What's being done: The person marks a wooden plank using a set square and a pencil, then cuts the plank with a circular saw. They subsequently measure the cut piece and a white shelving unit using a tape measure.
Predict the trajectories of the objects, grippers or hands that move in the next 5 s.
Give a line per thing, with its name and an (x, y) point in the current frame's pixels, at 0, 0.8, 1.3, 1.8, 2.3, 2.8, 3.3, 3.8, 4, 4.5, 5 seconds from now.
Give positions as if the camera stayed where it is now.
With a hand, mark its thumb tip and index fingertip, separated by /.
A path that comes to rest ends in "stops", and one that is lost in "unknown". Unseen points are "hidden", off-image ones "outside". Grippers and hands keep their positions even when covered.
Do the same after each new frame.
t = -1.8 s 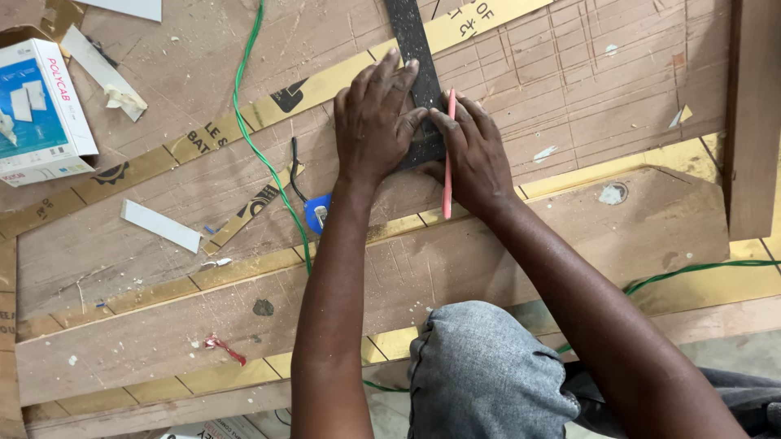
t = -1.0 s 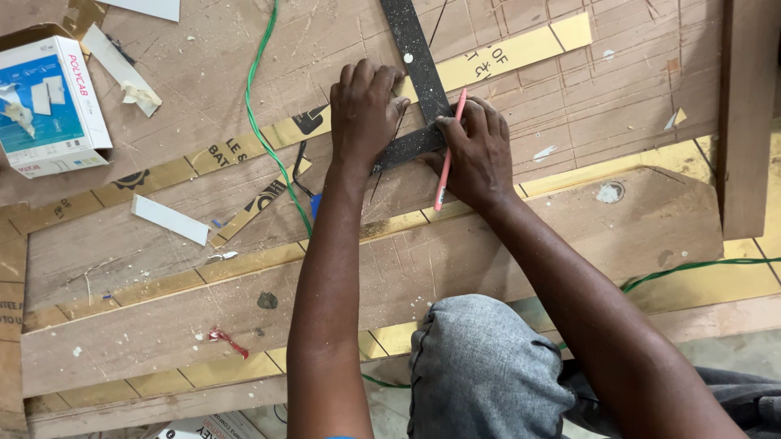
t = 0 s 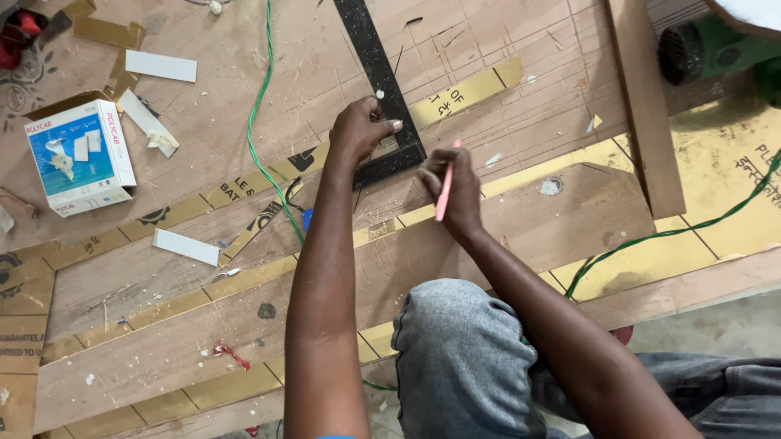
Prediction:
black metal set square: (384, 91) (565, 132) (771, 165) (760, 156) (764, 146) (767, 147) (773, 147) (748, 157) outside outside outside
pink pen: (448, 182) (752, 327) outside outside outside outside outside outside outside outside outside
long gold laminate strip: (275, 177) (433, 322) (622, 336) (605, 314) (625, 298) (621, 298) (614, 295) (592, 299) (733, 330) (671, 300) (673, 300)
left hand: (402, 128)/(382, 123) (604, 228)/(598, 217) (763, 284)/(766, 274) (751, 259)/(736, 255) (759, 248)/(748, 253) (755, 255)/(737, 256) (746, 248)/(728, 252) (752, 251)/(719, 234) outside outside/(760, 255) outside/(780, 248)
right hand: (428, 169)/(437, 157) (658, 259)/(647, 245) outside outside outside outside outside outside outside outside outside

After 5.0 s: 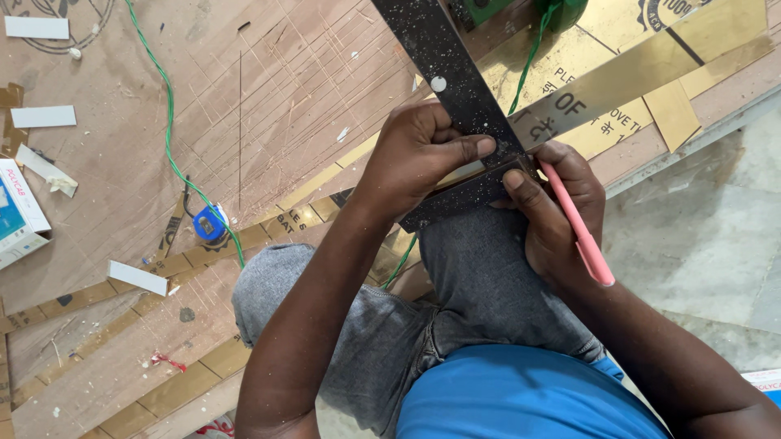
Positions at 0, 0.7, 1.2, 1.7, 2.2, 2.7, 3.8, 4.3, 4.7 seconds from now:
black metal set square: (444, 71) (446, 69) (449, 66) (452, 65) (447, 60) (443, 64) (443, 50) stops
pink pen: (576, 222) (578, 220) (578, 218) (579, 216) (574, 216) (571, 217) (640, 209) (613, 185) (612, 179)
long gold laminate strip: (320, 211) (316, 212) (316, 212) (315, 212) (323, 211) (323, 213) (316, 222) (313, 223) (310, 225)
left hand: (492, 143)/(470, 153) (494, 140)/(485, 139) (492, 139)/(456, 154) (493, 135)/(465, 152) (490, 135)/(480, 137) (491, 132)/(461, 146) (494, 126)/(451, 148) (496, 129)/(469, 146) (497, 132)/(488, 132)
right hand: (512, 175)/(519, 150) (515, 172)/(526, 144) (519, 171)/(524, 145) (521, 170)/(530, 141) (517, 167)/(523, 139) (513, 171)/(521, 140) (580, 159)/(584, 149) (532, 141)/(544, 131) (537, 138)/(547, 129)

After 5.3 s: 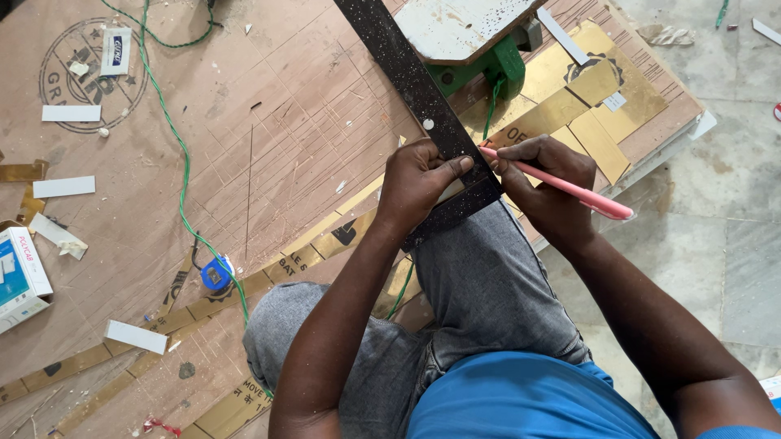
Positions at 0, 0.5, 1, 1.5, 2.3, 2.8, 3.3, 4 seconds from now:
pink pen: (556, 183) (556, 180) (556, 182) (596, 183) (557, 183) (564, 193) (598, 197) (601, 187)
left hand: (469, 161)/(463, 165) (471, 160)/(462, 167) (472, 162)/(461, 170) (470, 159)/(438, 176) (469, 162)/(450, 175) (469, 161)/(443, 178) (469, 163)/(435, 178) (460, 170)/(453, 169)
right hand: (498, 162)/(505, 156) (496, 159)/(504, 153) (498, 159)/(506, 157) (533, 165)/(531, 166) (498, 163)/(506, 156) (512, 167)/(517, 171) (552, 161)/(532, 158) (544, 138)/(530, 134)

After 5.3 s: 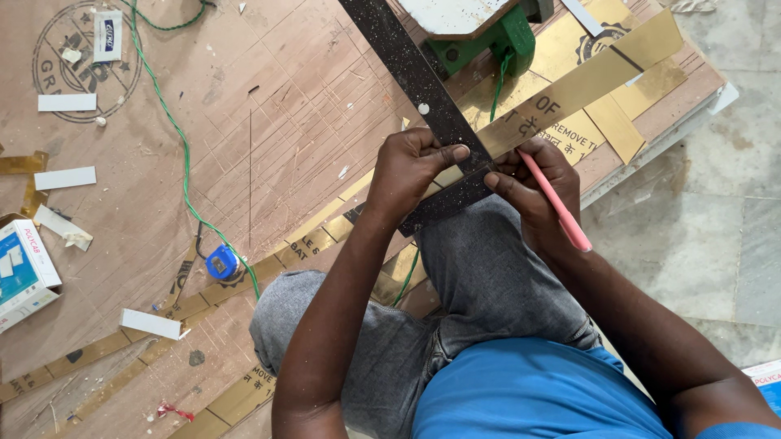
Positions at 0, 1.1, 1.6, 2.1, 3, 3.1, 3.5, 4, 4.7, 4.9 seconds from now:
pink pen: (555, 199) (559, 196) (558, 194) (557, 193) (580, 206) (569, 205) (563, 198) (573, 173) (571, 163) (588, 180)
left hand: (466, 150)/(455, 159) (468, 149)/(438, 175) (468, 149)/(436, 175) (469, 148)/(438, 175) (469, 149)/(438, 177) (469, 148)/(441, 175) stops
right hand: (493, 178)/(503, 146) (495, 176)/(504, 147) (495, 175)/(505, 144) (495, 174)/(508, 144) (538, 175)/(551, 156) (521, 183)/(543, 156) (525, 170)/(525, 141) (511, 152)/(521, 144) (505, 147)/(509, 140) (525, 160)/(523, 162)

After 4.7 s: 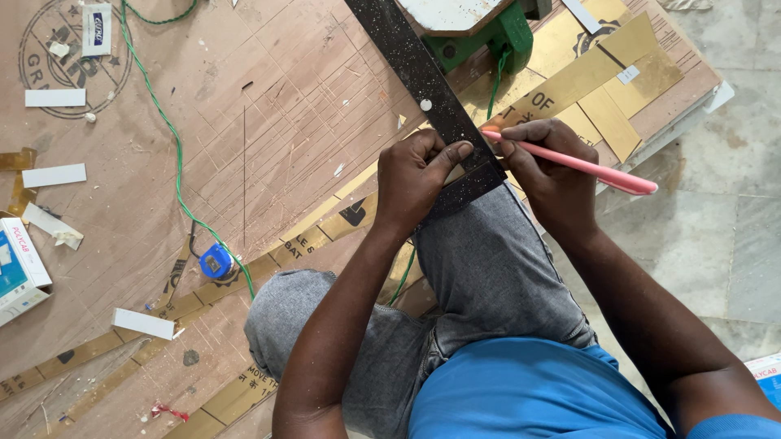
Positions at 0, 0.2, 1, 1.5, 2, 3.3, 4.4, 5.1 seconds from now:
black metal set square: (428, 93) (430, 93) (428, 93) (559, 103) (641, 47) (529, 75) stops
pink pen: (570, 162) (587, 179) (545, 218) (663, 225) (691, 156) (569, 187) (356, 156) (372, 139)
long gold laminate strip: (333, 227) (333, 225) (336, 225) (314, 228) (290, 227) (248, 241) (246, 232) (240, 226)
blue tape measure: (216, 261) (216, 261) (216, 261) (216, 261) (216, 261) (182, 259) (122, 300) (208, 314)
left hand: (467, 147)/(445, 170) (468, 146)/(443, 171) (462, 152)/(438, 172) (422, 147)/(420, 134) (382, 152)/(375, 140) (220, 258)/(194, 238) (164, 291)/(118, 291) (244, 310)/(205, 308)
right hand: (504, 145)/(507, 138) (523, 158)/(522, 161) (489, 195)/(510, 175) (592, 189)/(627, 179) (641, 124)/(677, 121) (520, 140)/(518, 120) (342, 148)/(333, 141) (368, 117)/(358, 106)

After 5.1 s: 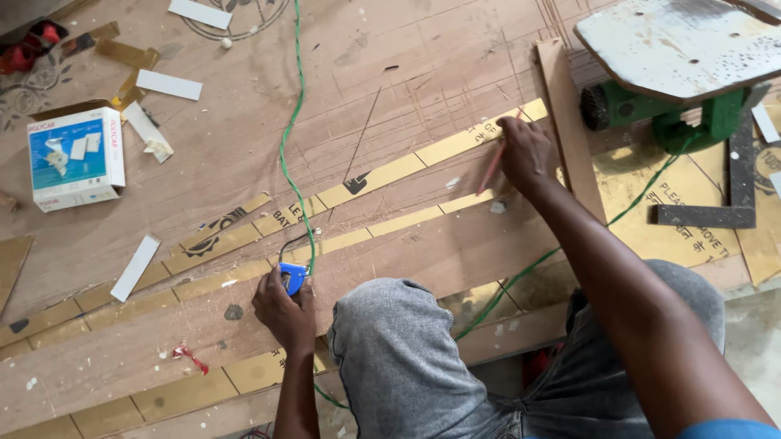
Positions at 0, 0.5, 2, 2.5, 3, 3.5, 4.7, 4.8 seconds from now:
pink pen: (494, 161) (495, 198) (423, 196) (375, 214) (368, 220) stops
long gold laminate strip: (330, 198) (331, 170) stops
short wooden plank: (569, 134) (569, 134) (569, 134) (572, 134) (572, 119) (454, 98) (436, 97) (434, 99)
left hand: (308, 282)/(275, 266) (303, 271)/(276, 259) (424, 217)/(417, 192) (369, 246)/(366, 217) (453, 255)/(432, 215) (323, 188)/(311, 165) (339, 154)/(338, 140) (407, 149)/(401, 121)
right hand: (506, 139)/(500, 125) (509, 195)/(514, 185) (523, 196)/(538, 168) (580, 202)/(603, 182) (573, 184)/(604, 167) (469, 158)/(491, 140) (441, 171)/(470, 135) (439, 171)/(469, 139)

